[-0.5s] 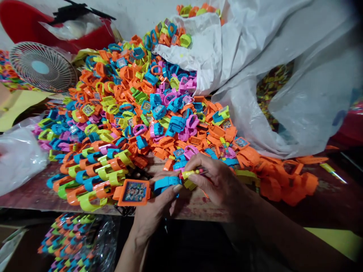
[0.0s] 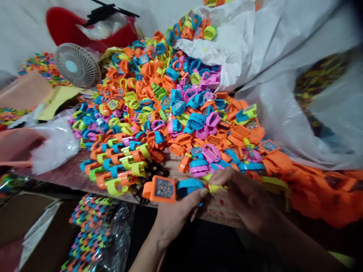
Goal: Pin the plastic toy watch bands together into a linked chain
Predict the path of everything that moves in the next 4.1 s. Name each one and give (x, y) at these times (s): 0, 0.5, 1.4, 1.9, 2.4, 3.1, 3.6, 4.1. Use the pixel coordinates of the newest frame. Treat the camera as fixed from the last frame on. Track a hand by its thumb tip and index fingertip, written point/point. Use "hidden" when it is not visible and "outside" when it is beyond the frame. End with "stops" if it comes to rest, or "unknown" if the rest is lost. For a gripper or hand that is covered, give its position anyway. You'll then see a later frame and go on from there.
blue toy watch: (190, 187) (180, 212) (173, 216) (169, 172) (156, 170) (142, 168) (140, 165) (140, 165)
orange toy watch with square face: (162, 190) (157, 210) (158, 245) (122, 225) (124, 229) (128, 204) (95, 240) (140, 237)
small yellow-handled pin tool: (216, 187) (198, 205) hidden hidden hidden hidden hidden hidden
left hand: (206, 188)/(200, 201) (193, 209)/(188, 196) (182, 223)/(188, 205) (150, 198)/(146, 179) (130, 202)/(132, 177) (129, 199)/(126, 172) (124, 198)/(119, 182) (157, 224)/(147, 194)
right hand: (216, 190)/(215, 195) (199, 210)/(195, 203) (191, 219)/(188, 223) (171, 185)/(169, 185) unknown

